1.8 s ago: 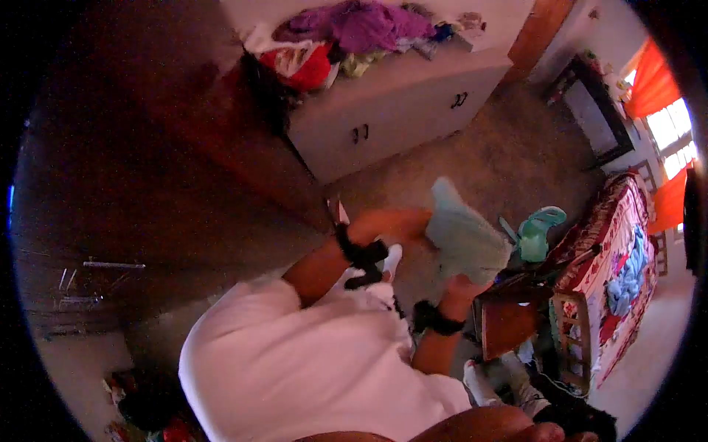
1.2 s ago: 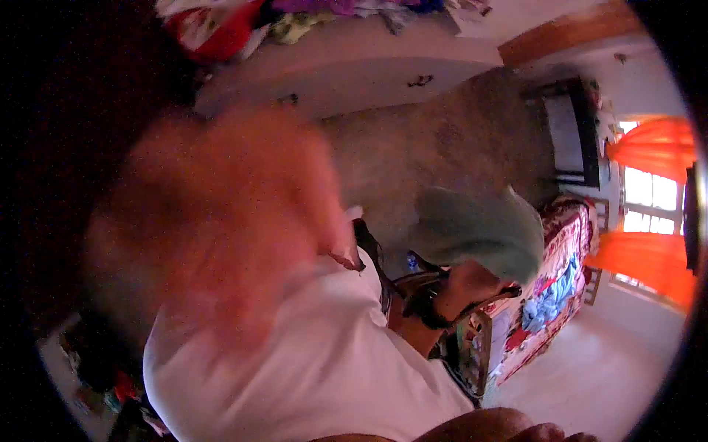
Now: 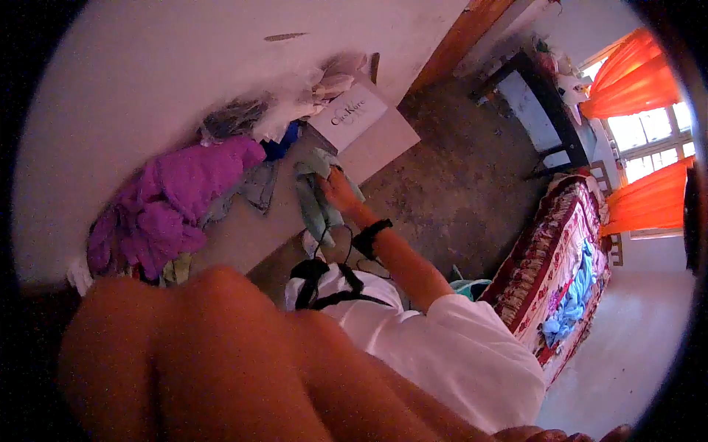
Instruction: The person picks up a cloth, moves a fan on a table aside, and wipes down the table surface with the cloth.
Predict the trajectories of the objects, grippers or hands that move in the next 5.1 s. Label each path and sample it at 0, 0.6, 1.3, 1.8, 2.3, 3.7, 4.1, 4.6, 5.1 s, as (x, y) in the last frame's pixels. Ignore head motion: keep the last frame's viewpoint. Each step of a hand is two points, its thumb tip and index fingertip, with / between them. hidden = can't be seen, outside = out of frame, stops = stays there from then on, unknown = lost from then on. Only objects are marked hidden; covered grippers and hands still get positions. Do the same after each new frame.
green cloth: (321, 193) (359, 177) (383, 174) (386, 152) (395, 157) (342, 187) (385, 177) (306, 203) (347, 176)
white CasKore box: (347, 115) (347, 115) (347, 115) (347, 115) (347, 115) (347, 115) (347, 115) (362, 114) (358, 116)
left hand: (309, 253)/(314, 233) (365, 126)/(368, 114) (364, 128)/(368, 117) (337, 147)/(342, 133) (372, 181)/(376, 166) (352, 201)/(332, 178) (373, 183)/(368, 166) (282, 216)/(277, 194) (339, 193)/(343, 167)
right hand: (321, 180)/(318, 168) (373, 185)/(365, 170) (402, 179)/(397, 163) (377, 155)/(380, 137) (386, 140)/(389, 130) (350, 195)/(338, 183) (398, 165)/(392, 150) (371, 98)/(377, 78) (374, 119)/(387, 108)

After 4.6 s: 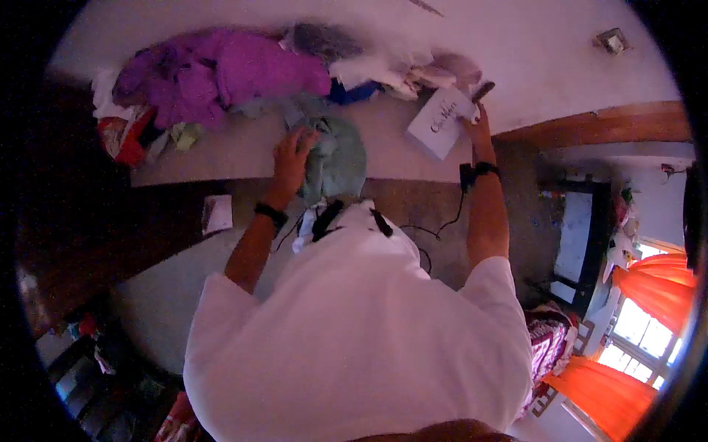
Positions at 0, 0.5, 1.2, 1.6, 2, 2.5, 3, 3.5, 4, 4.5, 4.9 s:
green cloth: (332, 158) (386, 163) (386, 165) (428, 163) (461, 165) (455, 136) (456, 148) (448, 169) (459, 142) (459, 162) (464, 152)
white CasKore box: (442, 120) (437, 119) (406, 111) stops
left hand: (303, 153)/(312, 131) (367, 172)/(388, 153) (372, 162)/(376, 148) (405, 174)/(417, 158) (503, 218)/(517, 203) (592, 328)/(616, 314) (578, 318)/(603, 313) (564, 298)/(590, 299) (450, 173)/(468, 165) (442, 184)/(456, 171) (453, 175)/(462, 168)
right hand: (461, 114)/(480, 102) (449, 134)/(468, 134) (411, 148)/(437, 137) (406, 189)/(419, 163) (452, 176)/(460, 157) (461, 123)/(456, 106) (460, 141)/(464, 123) (457, 180)/(459, 158) (458, 158)/(464, 141) (448, 182)/(462, 159) (452, 182)/(468, 156)

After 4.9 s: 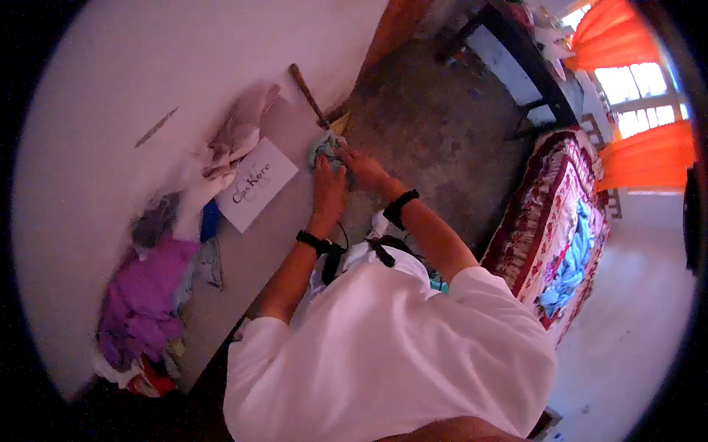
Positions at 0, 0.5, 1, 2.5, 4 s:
green cloth: (330, 152) (429, 191) (506, 191) (595, 99) (582, 105)
left hand: (341, 181)/(341, 166) (411, 180)/(418, 169) (498, 172)/(503, 163) (582, 84)/(583, 81) (582, 115)/(582, 111)
right hand: (348, 183)/(335, 152) (438, 193)/(433, 178) (512, 209)/(511, 206) (596, 111)/(604, 110) (580, 112)/(580, 106)

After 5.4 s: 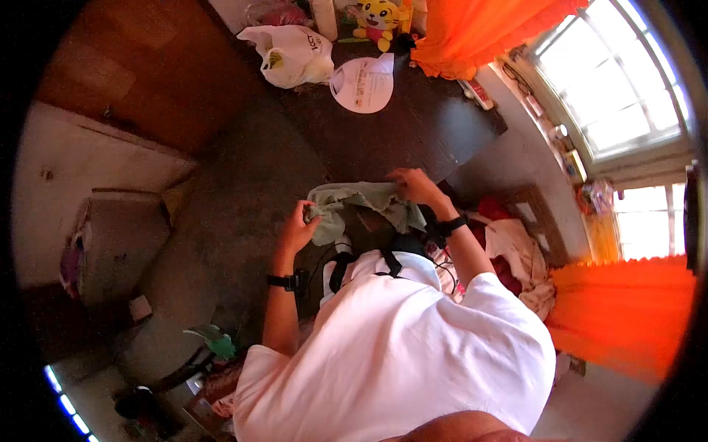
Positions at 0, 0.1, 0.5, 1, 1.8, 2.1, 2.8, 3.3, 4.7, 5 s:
green cloth: (363, 202) (380, 188) (430, 161) (424, 162) (380, 153) (372, 160) (409, 131) (387, 156) (438, 144) (392, 147)
left hand: (318, 216)/(311, 204) (337, 208)/(333, 193) (383, 198)/(385, 182) (387, 194)/(390, 174) (369, 211)/(365, 191) (348, 203)/(337, 186) (399, 169)/(402, 149) (360, 197)/(355, 186) (405, 170)/(416, 143) (352, 164)/(350, 149)
right hand: (399, 190)/(387, 178) (421, 171)/(414, 157) (448, 129)/(451, 121) (433, 173)/(425, 147) (385, 160)/(378, 138) (377, 194)/(369, 175) (412, 120)/(417, 105) (392, 136)/(386, 127) (458, 137)/(467, 123) (405, 153)/(410, 136)

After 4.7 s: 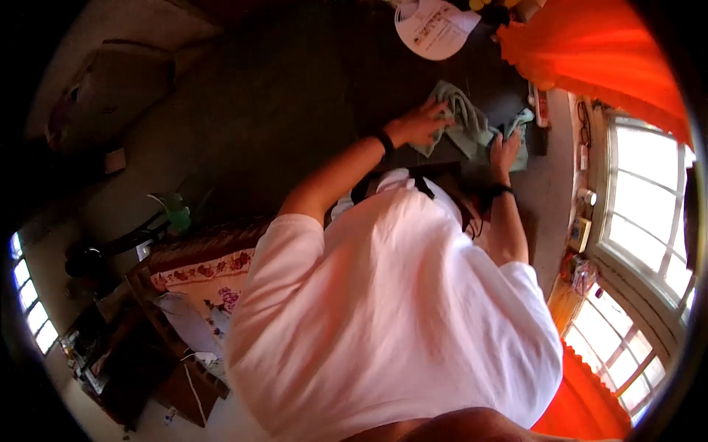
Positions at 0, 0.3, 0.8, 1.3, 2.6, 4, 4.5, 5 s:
green cloth: (476, 127) (429, 104) (436, 106) (518, 139) (489, 129) (471, 127) (472, 122) (479, 77)
white round hand fan: (433, 29) (433, 29) (433, 29) (433, 29) (438, 23) (380, 56) (384, 47) (394, 35)
left hand: (429, 133)/(455, 115) (379, 99)/(384, 82) (425, 109)/(411, 86) (511, 155)/(507, 134) (443, 57)/(443, 40) (350, 58)/(338, 58) (345, 51)/(342, 49) (354, 36)/(350, 35)
right hand: (498, 133)/(514, 125) (438, 116)/(453, 104) (434, 140)/(443, 122) (506, 167)/(519, 154) (469, 127)/(498, 110) (462, 120)/(490, 109) (469, 119)/(490, 106) (470, 59)/(490, 53)

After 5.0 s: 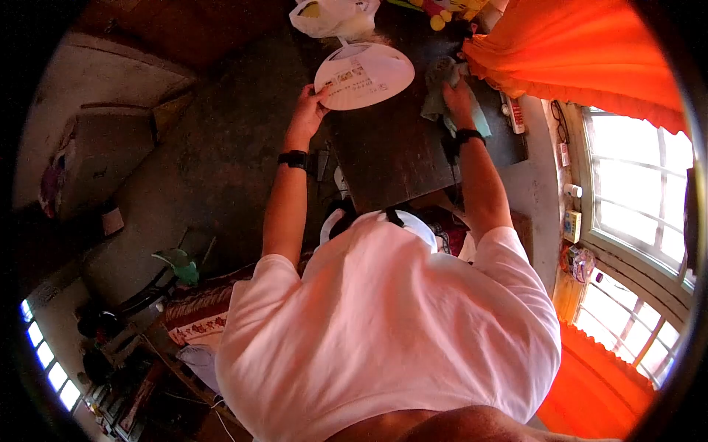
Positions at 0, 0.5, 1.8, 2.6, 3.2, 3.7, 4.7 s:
green cloth: (451, 99) (392, 131) (403, 141) (346, 120) (416, 168) (398, 161) (373, 176)
white round hand fan: (364, 76) (374, 72) (413, 68) stops
left hand: (326, 87)/(322, 86) (340, 83)/(339, 80) (384, 150)/(382, 117) (316, 123)/(314, 102) (397, 182)/(409, 156) (383, 182)/(376, 150) (351, 174)/(358, 157)
right hand: (440, 84)/(458, 72) (367, 143)/(368, 110) (381, 157)/(395, 126) (334, 135)/(327, 100) (413, 191)/(409, 160) (397, 173)/(387, 144) (365, 195)/(381, 170)

